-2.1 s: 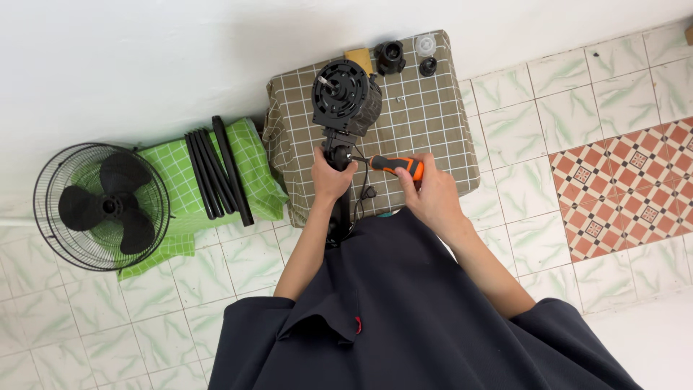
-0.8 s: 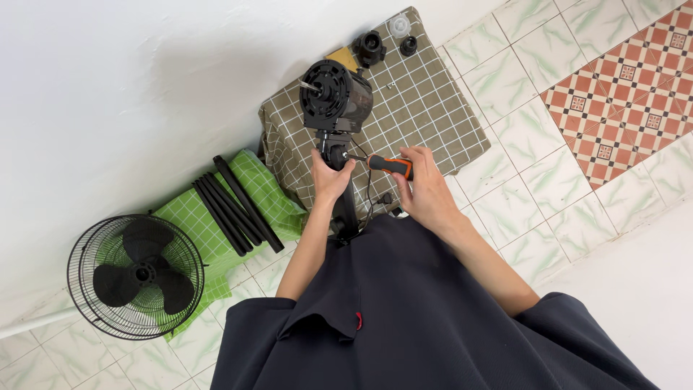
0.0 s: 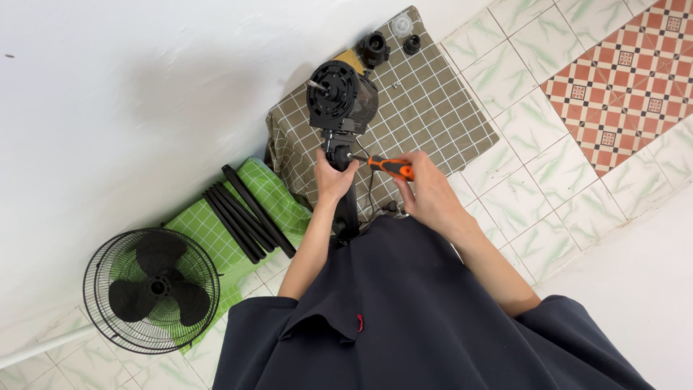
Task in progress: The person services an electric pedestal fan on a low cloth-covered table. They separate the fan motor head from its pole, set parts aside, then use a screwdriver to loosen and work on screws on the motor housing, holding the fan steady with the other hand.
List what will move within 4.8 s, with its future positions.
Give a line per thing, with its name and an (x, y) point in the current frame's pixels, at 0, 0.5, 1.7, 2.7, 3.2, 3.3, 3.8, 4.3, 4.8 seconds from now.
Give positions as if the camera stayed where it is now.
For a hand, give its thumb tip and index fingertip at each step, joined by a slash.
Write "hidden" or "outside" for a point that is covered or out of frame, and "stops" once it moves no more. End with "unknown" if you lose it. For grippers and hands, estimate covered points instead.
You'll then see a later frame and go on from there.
black fan motor head with neck and cord: (342, 116) (334, 116) (352, 112) (359, 107) (371, 104) (374, 103) (379, 105) (372, 112) (361, 114)
orange and black screwdriver: (387, 166) (378, 165) (416, 149) (439, 128) (446, 121) (451, 121) (451, 134) (437, 147) (417, 157)
left hand: (356, 160)/(335, 153) (349, 161)/(329, 152) (372, 154)/(347, 150) (388, 144)/(365, 145) (397, 142)/(372, 141) (399, 142)/(373, 140) (400, 147)/(375, 141) (388, 154)/(365, 148) (376, 157)/(353, 153)
right hand: (394, 178)/(402, 157) (385, 173)/(392, 157) (430, 145)/(436, 127) (457, 138)/(453, 116) (462, 118)/(462, 102) (468, 125)/(465, 105) (467, 127)/(469, 120) (448, 155)/(457, 129) (428, 173)/(435, 144)

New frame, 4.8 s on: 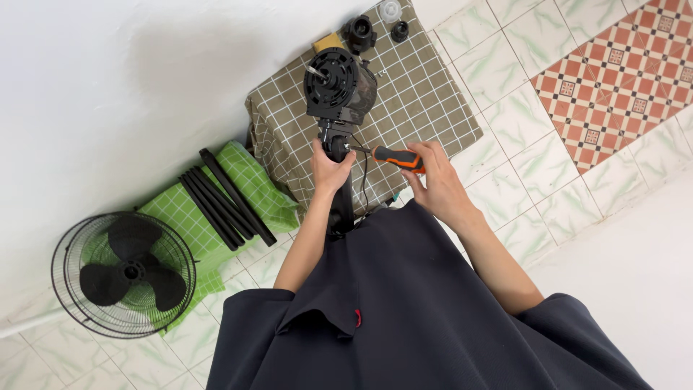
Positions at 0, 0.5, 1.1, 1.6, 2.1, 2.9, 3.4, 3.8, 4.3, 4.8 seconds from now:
black fan motor head with neck and cord: (340, 105) (334, 102) (321, 109) (306, 118) (303, 116) (325, 113) (328, 108) (329, 98) (334, 96) (337, 93)
orange and black screwdriver: (391, 156) (374, 158) (354, 165) (338, 186) (334, 182) (378, 158) (395, 145) (402, 128) (410, 124) (414, 121)
left hand: (354, 151)/(331, 145) (343, 151)/(323, 138) (326, 156)/(308, 138) (314, 164)/(296, 144) (314, 163)/(294, 148) (345, 158)/(321, 152) (353, 150)/(329, 146) (357, 138)/(328, 135) (364, 134)/(339, 134) (367, 132)/(341, 132)
right hand: (401, 173)/(410, 144) (385, 170)/(399, 147) (366, 172)/(380, 163) (349, 195)/(363, 185) (341, 198)/(363, 168) (394, 171)/(395, 146) (416, 152)/(417, 121) (417, 131)/(425, 108) (429, 136)/(424, 107) (434, 129)/(430, 103)

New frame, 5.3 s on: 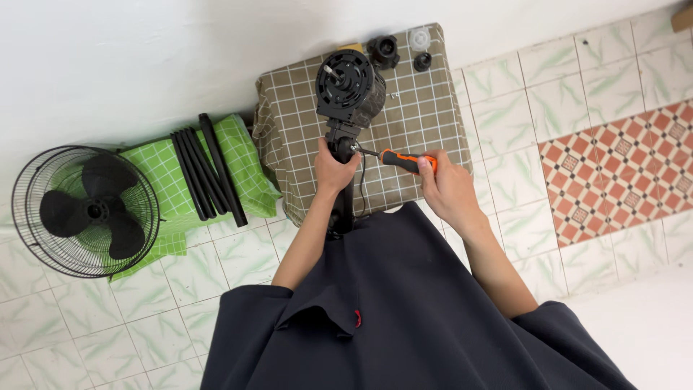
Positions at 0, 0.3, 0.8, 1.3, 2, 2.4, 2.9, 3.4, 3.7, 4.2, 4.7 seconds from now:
black fan motor head with neck and cord: (349, 107) (350, 109) (341, 117) (332, 118) (329, 114) (328, 111) (328, 109) (327, 107) (336, 111) (333, 110) (325, 109)
orange and black screwdriver: (400, 160) (391, 166) (374, 172) (347, 180) (337, 183) (356, 177) (368, 161) (379, 149) (389, 143) (395, 148) (383, 154)
left hand: (358, 154)/(337, 144) (355, 156)/(337, 143) (342, 162)/(323, 148) (329, 165)/(312, 149) (325, 161)/(309, 146) (326, 158)/(307, 140) (334, 157)/(314, 143) (343, 153)/(319, 141) (352, 155)/(326, 147) (351, 153)/(327, 148) (341, 155)/(318, 148)
right hand: (417, 163)/(424, 156) (403, 184)/(412, 163) (386, 179)/(399, 173) (350, 199)/(365, 176) (341, 206)/(351, 184) (366, 184)/(381, 171) (379, 169)/(392, 151) (391, 167)/(396, 138) (404, 140)/(410, 131) (411, 157)/(416, 131) (401, 167)/(404, 137)

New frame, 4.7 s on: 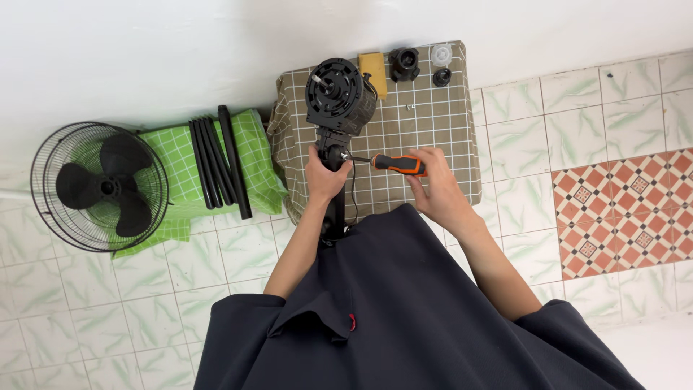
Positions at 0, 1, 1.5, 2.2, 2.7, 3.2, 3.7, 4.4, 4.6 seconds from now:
black fan motor head with neck and cord: (339, 114) (329, 112) (322, 111) (326, 112) (340, 119) stops
orange and black screwdriver: (390, 164) (356, 182) (327, 192) (324, 190) (341, 187) (362, 182) (374, 174) (392, 162) (391, 164)
left hand: (349, 161)/(328, 151) (327, 160)/(309, 144) (317, 158)/(302, 140) (317, 159)/(304, 140) (330, 165)/(316, 148) (338, 166)/(318, 148) (341, 164)/(320, 150) (353, 160)/(329, 151) (353, 159)/(329, 150)
right hand: (406, 178)/(412, 150) (368, 193)/(384, 184) (329, 213)/(347, 195) (329, 217)/(338, 198) (347, 207)/(356, 188) (372, 189)/(386, 171) (392, 179)/(403, 160) (407, 163)/(413, 149) (407, 178)/(407, 155)

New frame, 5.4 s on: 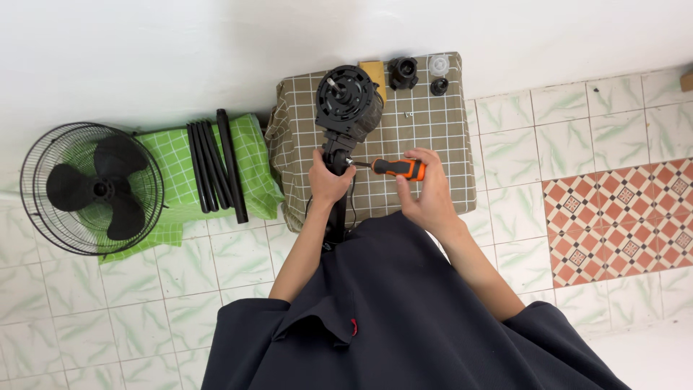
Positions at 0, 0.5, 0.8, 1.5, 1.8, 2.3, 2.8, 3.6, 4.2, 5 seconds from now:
black fan motor head with neck and cord: (346, 119) (337, 117) (331, 114) (331, 114) (334, 118) (330, 115) (332, 112) (328, 117) (335, 121) (369, 131)
orange and black screwdriver: (390, 167) (373, 178) (359, 178) (334, 181) (344, 186) (347, 180) (358, 172) (378, 161) (388, 166) (393, 186)
left hand: (353, 166)/(330, 151) (337, 166)/(316, 150) (328, 162)/(308, 146) (321, 160)/(303, 142) (322, 162)/(305, 144) (322, 161)/(305, 146) (331, 159)/(311, 144) (341, 162)/(317, 154) (348, 165)/(324, 157) (365, 173)/(350, 158)
right hand: (399, 175)/(412, 153) (386, 187)/(406, 164) (366, 194)/(386, 172) (334, 201)/(359, 181) (351, 201)/(370, 193) (350, 194)/(372, 185) (364, 186)/(385, 159) (386, 178)/(397, 144) (401, 181)/(403, 157) (396, 200)/(409, 180)

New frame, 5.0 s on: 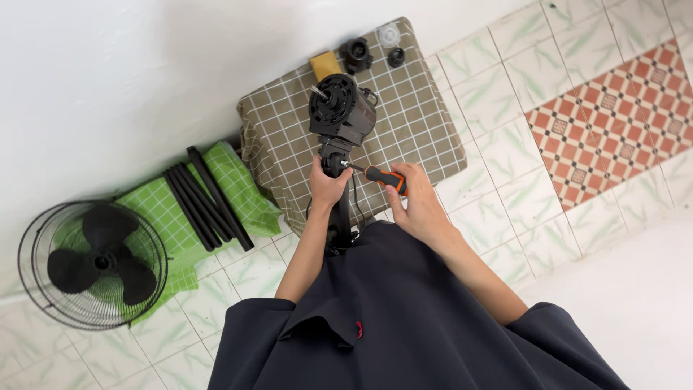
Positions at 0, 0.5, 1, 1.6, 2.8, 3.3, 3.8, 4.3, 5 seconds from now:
black fan motor head with neck and cord: (341, 125) (354, 130) (314, 132) (308, 132) (305, 136) stops
orange and black screwdriver: (380, 177) (387, 178) (358, 165) (357, 152) (375, 145) (375, 140) (364, 136) (370, 145) (370, 145)
left hand: (350, 167)/(331, 157) (358, 170)/(343, 161) (332, 165)/(317, 159) (329, 153)/(316, 151) (291, 166)/(316, 153) (305, 156)/(316, 161) (309, 164)/(316, 167) (309, 189)/(307, 184) (297, 203)/(299, 195)
right hand: (387, 189)/(394, 166) (392, 190)/(401, 170) (365, 176)/(368, 157) (368, 153)/(369, 141) (387, 136)/(382, 140) (379, 135)/(385, 132) (360, 154)/(360, 145) (329, 163)/(328, 158) (356, 195)/(361, 195)

